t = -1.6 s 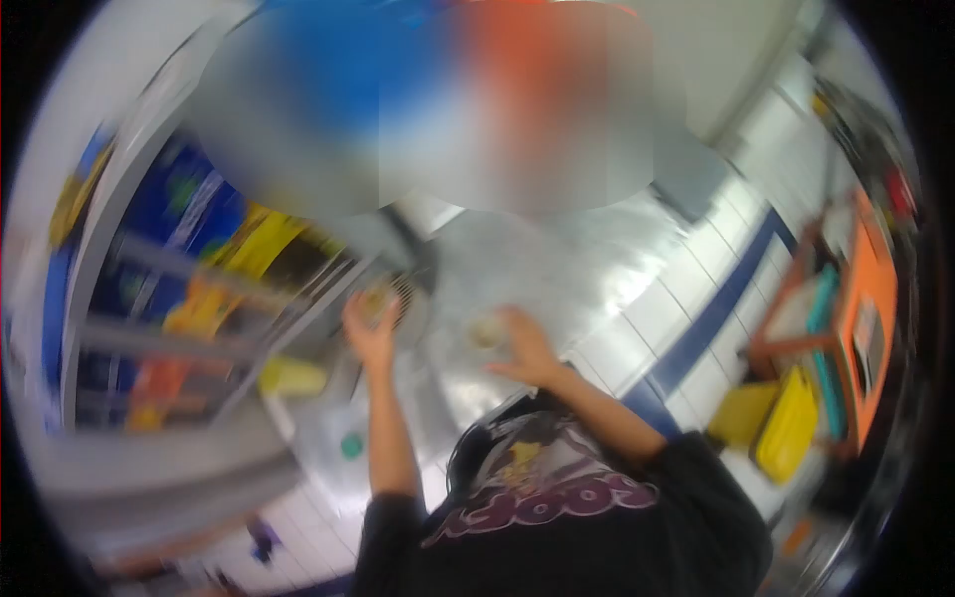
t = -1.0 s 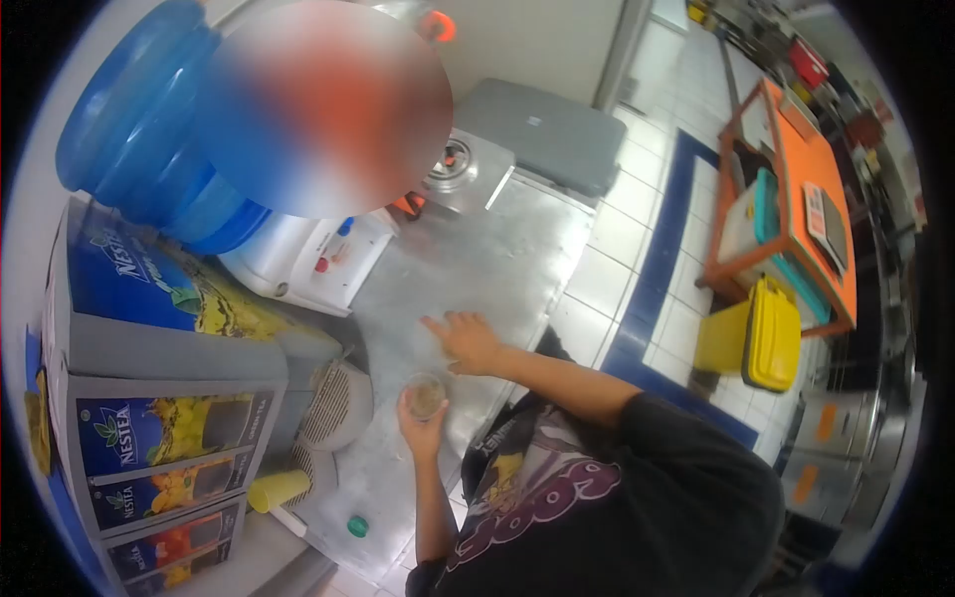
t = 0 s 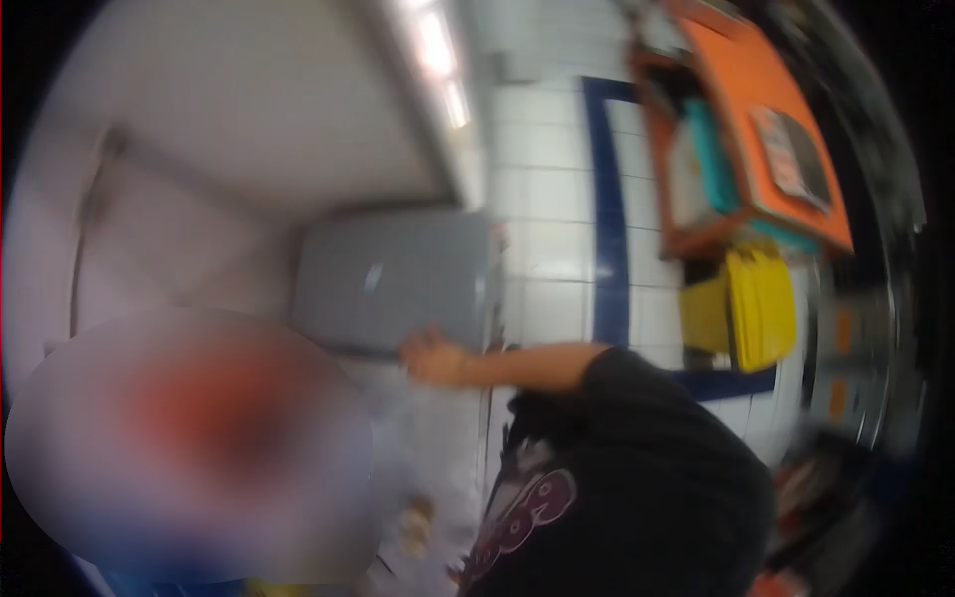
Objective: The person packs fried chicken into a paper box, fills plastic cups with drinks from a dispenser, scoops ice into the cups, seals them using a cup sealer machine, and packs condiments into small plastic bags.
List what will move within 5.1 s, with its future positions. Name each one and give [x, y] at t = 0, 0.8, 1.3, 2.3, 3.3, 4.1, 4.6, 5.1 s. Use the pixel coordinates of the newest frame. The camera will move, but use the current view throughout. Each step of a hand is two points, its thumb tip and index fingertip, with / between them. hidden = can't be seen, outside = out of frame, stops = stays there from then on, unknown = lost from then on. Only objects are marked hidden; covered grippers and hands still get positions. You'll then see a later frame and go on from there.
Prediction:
clear plastic cup of tea: [419, 512] [419, 512] [419, 512] [419, 512] [419, 512] [426, 480] [410, 353] [412, 349]
gray cooler lid: [391, 281] [362, 169] stops
metal ice scoop: hidden [391, 321] [423, 319] [399, 319] [427, 311] [430, 282] [397, 316] [401, 304]
left hand: [435, 528]/[415, 535] [481, 495]/[475, 498] [553, 451]/[554, 453] [573, 416]/[577, 418] [450, 502]/[456, 524] [418, 470]/[410, 501] [418, 348]/[382, 366] [420, 346]/[384, 362]
right hand: [424, 373]/[412, 362] [391, 303]/[391, 304] [409, 317]/[406, 321] [396, 307]/[388, 309] [430, 298]/[429, 302] [457, 265]/[460, 264] [400, 292]/[396, 291] [406, 282]/[400, 283]

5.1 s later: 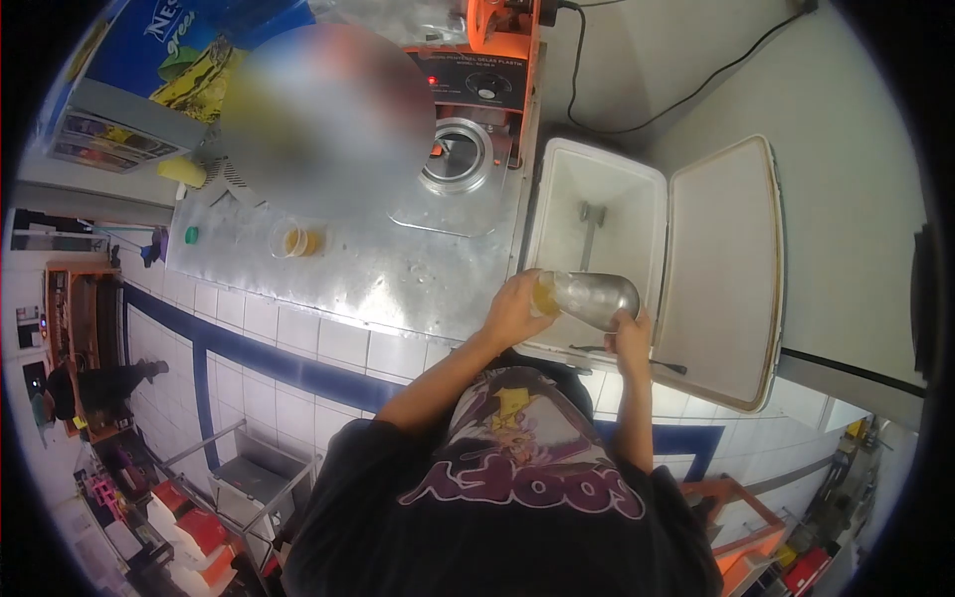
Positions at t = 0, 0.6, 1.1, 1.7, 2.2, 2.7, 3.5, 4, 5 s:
clear plastic cup of tea: [301, 242] [301, 242] [301, 242] [301, 242] [306, 239] [303, 243] [305, 325] [525, 299] [541, 293]
clear plastic cup of tea: [545, 294] [507, 294] [378, 272] stops
metal ice scoop: [598, 300] [605, 295] [609, 295] [574, 244] [556, 253] [561, 283] [594, 275] [617, 292] [641, 279]
left hand: [552, 313]/[541, 270] [520, 313]/[491, 272] [401, 275]/[362, 263] [319, 259]/[289, 256] [319, 237]/[287, 249] [302, 226]/[281, 243] [328, 332]/[282, 311] [538, 318]/[524, 272] [555, 314]/[535, 269]
right hand: [619, 312]/[618, 300] [615, 316]/[612, 318] [607, 315]/[606, 309] [589, 247]/[591, 233] [551, 252]/[548, 239] [574, 289]/[571, 285] [594, 303]/[598, 304] [625, 312]/[622, 312] [662, 292]/[664, 278]

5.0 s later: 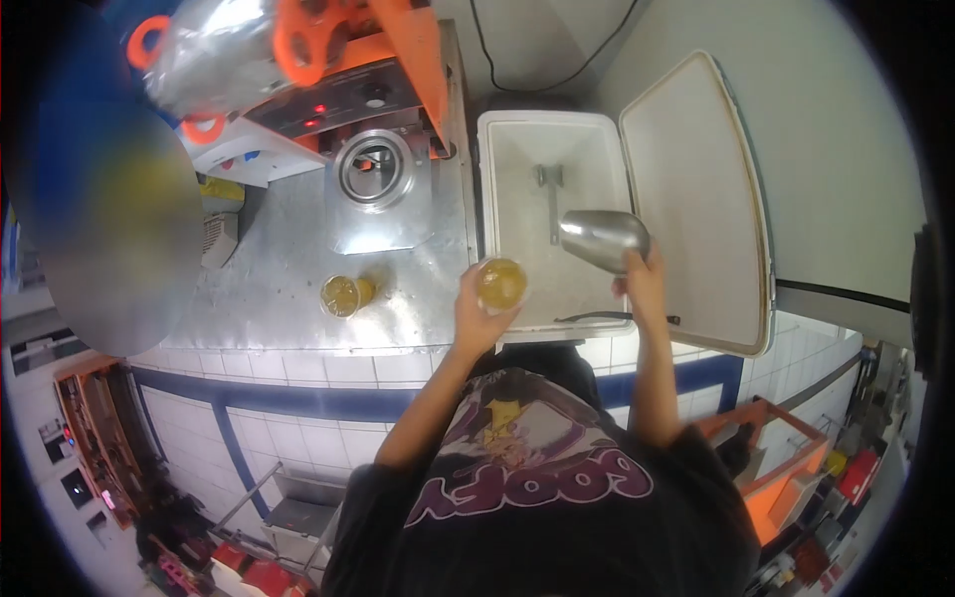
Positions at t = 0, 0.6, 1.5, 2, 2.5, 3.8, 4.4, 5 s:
clear plastic cup of tea: [500, 284] [448, 343] [473, 288] [498, 275] [492, 285] [412, 312] [348, 169] [379, 163]
gray cooler lid: [698, 209] [698, 209] [698, 209] [698, 209] [698, 209] [617, 197] [566, 222] [545, 233]
metal ice scoop: [604, 240] [517, 230] [565, 241] [556, 268] [566, 276] [526, 276] hidden hidden
left hand: [520, 302]/[487, 261] [482, 340]/[428, 321] [495, 302]/[455, 268] [514, 294]/[488, 256] [507, 309]/[472, 270] [431, 322]/[379, 277] [377, 170]/[304, 137] [415, 172]/[342, 142]
right hand: [630, 249]/[630, 232] [532, 219]/[530, 212] [589, 247]/[585, 243] [586, 274]/[582, 252] [589, 285]/[587, 281] [618, 343]/[654, 284] [494, 340]/[485, 294] [466, 269]/[465, 173]

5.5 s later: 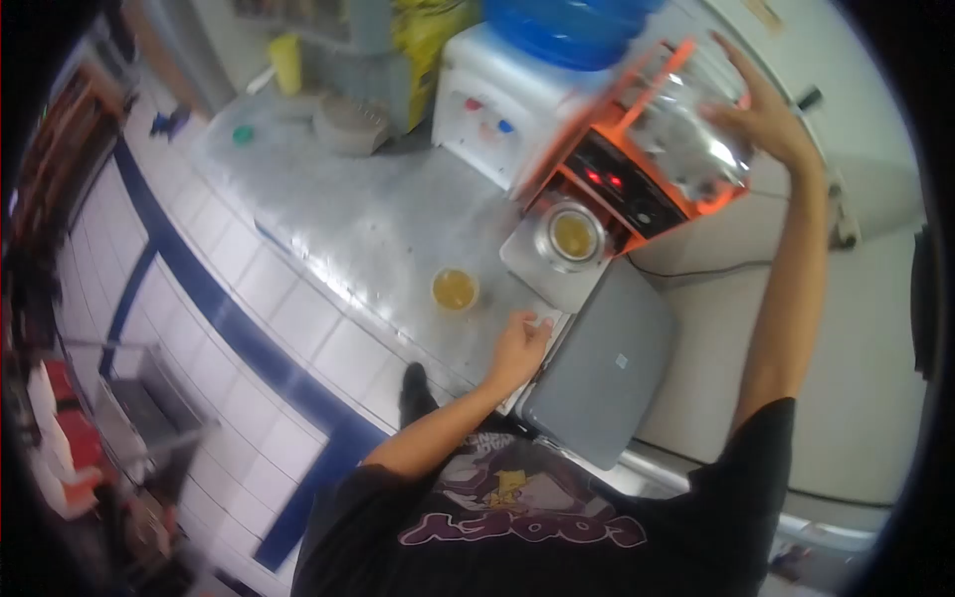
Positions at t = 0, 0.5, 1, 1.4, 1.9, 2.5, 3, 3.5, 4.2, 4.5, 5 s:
metal sliding tray of the cup sealer: [558, 251] [559, 254] [560, 253] [555, 253] [557, 248] [585, 216] [585, 217] [591, 218] [602, 219] stops
cup sealer lever with black grip: [803, 103] [803, 103] [803, 103] [803, 103] [803, 103] [803, 103] [803, 103] [803, 103] [794, 118] [804, 216] [707, 269]
left hand: [552, 323]/[532, 317] [551, 287]/[545, 295] [552, 286]/[546, 294] [550, 286]/[544, 297] [552, 282]/[547, 289] [601, 216]/[593, 219] [600, 217]/[590, 224] [636, 128]/[594, 101] [731, 189]/[758, 118] [711, 188]/[746, 109] [734, 176]/[755, 143]
right hand: [709, 104]/[714, 38] [652, 144]/[664, 84] [701, 113]/[698, 40] [657, 139]/[669, 74] [656, 140]/[678, 69] [664, 130]/[690, 63] [664, 138]/[693, 65] [688, 226]/[712, 160] [831, 85]/[803, 76] [832, 238]/[809, 232] [739, 329]/[722, 308]

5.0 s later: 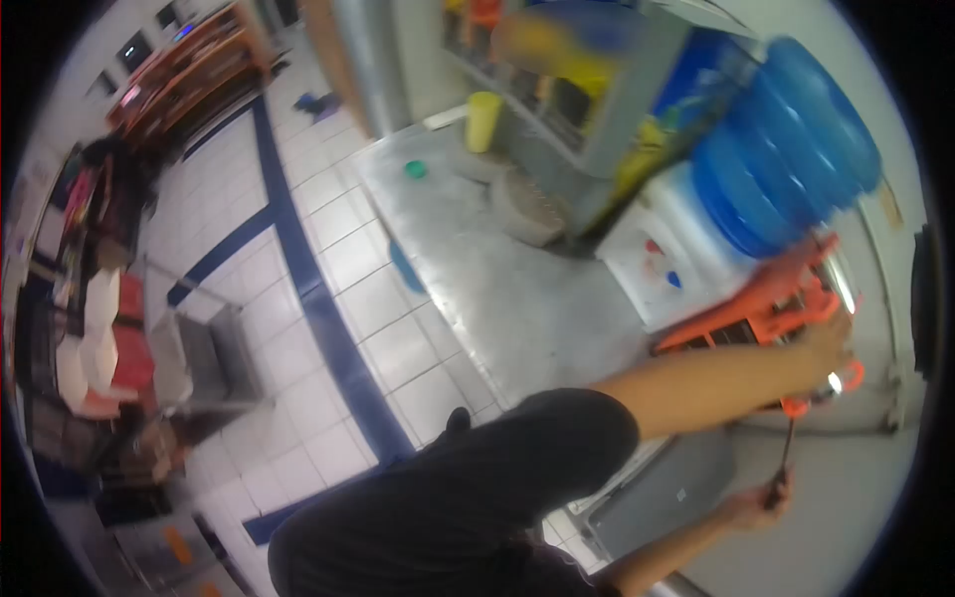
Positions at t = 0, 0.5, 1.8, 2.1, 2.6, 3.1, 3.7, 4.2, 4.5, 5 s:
clear plastic cup of tea: [697, 383] [697, 383] [697, 383] [697, 383] [697, 383] [699, 391] [696, 388] [518, 337] stops
clear plastic cup of tea: [584, 406] [584, 406] [584, 406] [584, 406] [584, 406] [584, 406] [584, 406] [576, 403] [593, 406] [713, 386]
metal sliding tray of the cup sealer: [721, 386] [721, 386] [721, 386] [721, 385] [698, 393] [675, 396] stops
cup sealer lever with black grip: [783, 463] hidden [880, 376] [880, 337] stops
left hand: [827, 386]/[851, 364] [835, 383]/[860, 348] [805, 374]/[857, 362] [805, 373]/[857, 359] [804, 374]/[857, 361] [729, 417]/[757, 396] [712, 415]/[745, 365] [543, 357]/[541, 313] [559, 365]/[557, 321] outside/[740, 590]
right hand: [784, 504]/[780, 486] [889, 440]/[883, 424] [900, 390]/[899, 378] [723, 396]/[716, 399] [671, 419]/[658, 420] [679, 413]/[678, 398] [701, 412]/[701, 395] [575, 413]/[599, 381] [591, 428]/[622, 382] [704, 397]/[740, 367]

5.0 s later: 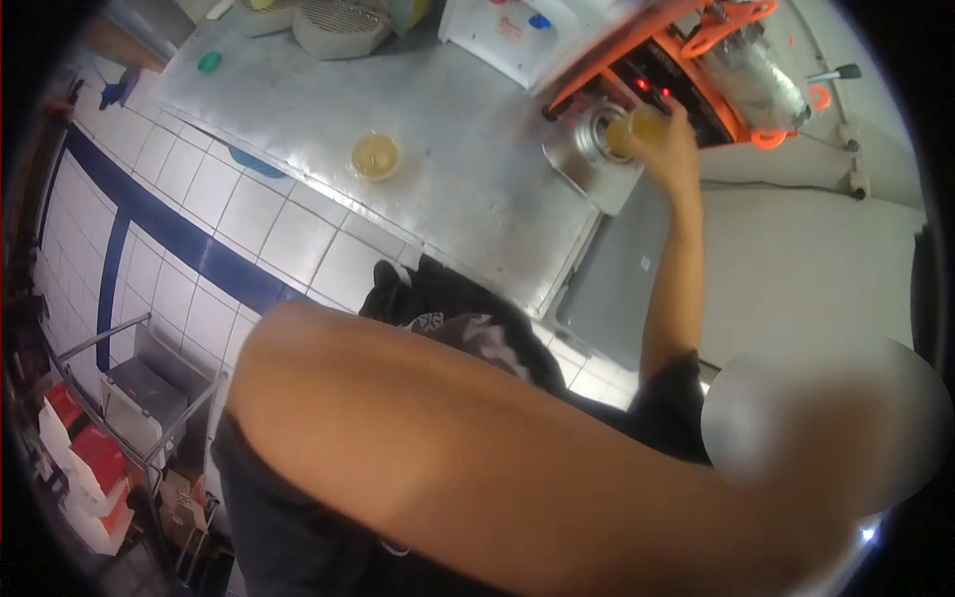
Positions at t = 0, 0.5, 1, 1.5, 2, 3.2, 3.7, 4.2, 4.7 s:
clear plastic cup of tea: [637, 131] [611, 129] [620, 135] [620, 135] [620, 135] [620, 135] hidden hidden hidden
metal sliding tray of the cup sealer: [594, 151] [594, 151] [594, 151] [603, 154] [604, 156] [608, 142] [610, 126] [605, 122] hidden
roll of sealing film with orange holders: [757, 75] [757, 75] [757, 75] [748, 70] [765, 76] [752, 59] [772, 74] [781, 74] [777, 68]
left hand: [811, 480]/[828, 416] [759, 472]/[783, 398] [533, 196]/[521, 196] [567, 157]/[571, 172] [569, 160]/[572, 174] [585, 140]/[584, 158] [622, 120]/[615, 115] [621, 120]/[609, 124] [781, 80]/[780, 62]
right hand: [632, 141]/[666, 100] [600, 133]/[634, 111] [716, 115]/[730, 92] [752, 88]/[757, 32] [786, 91]/[786, 28] [754, 80]/[776, 28] [777, 83]/[783, 38] [779, 78]/[791, 43] [750, 91]/[768, 56]

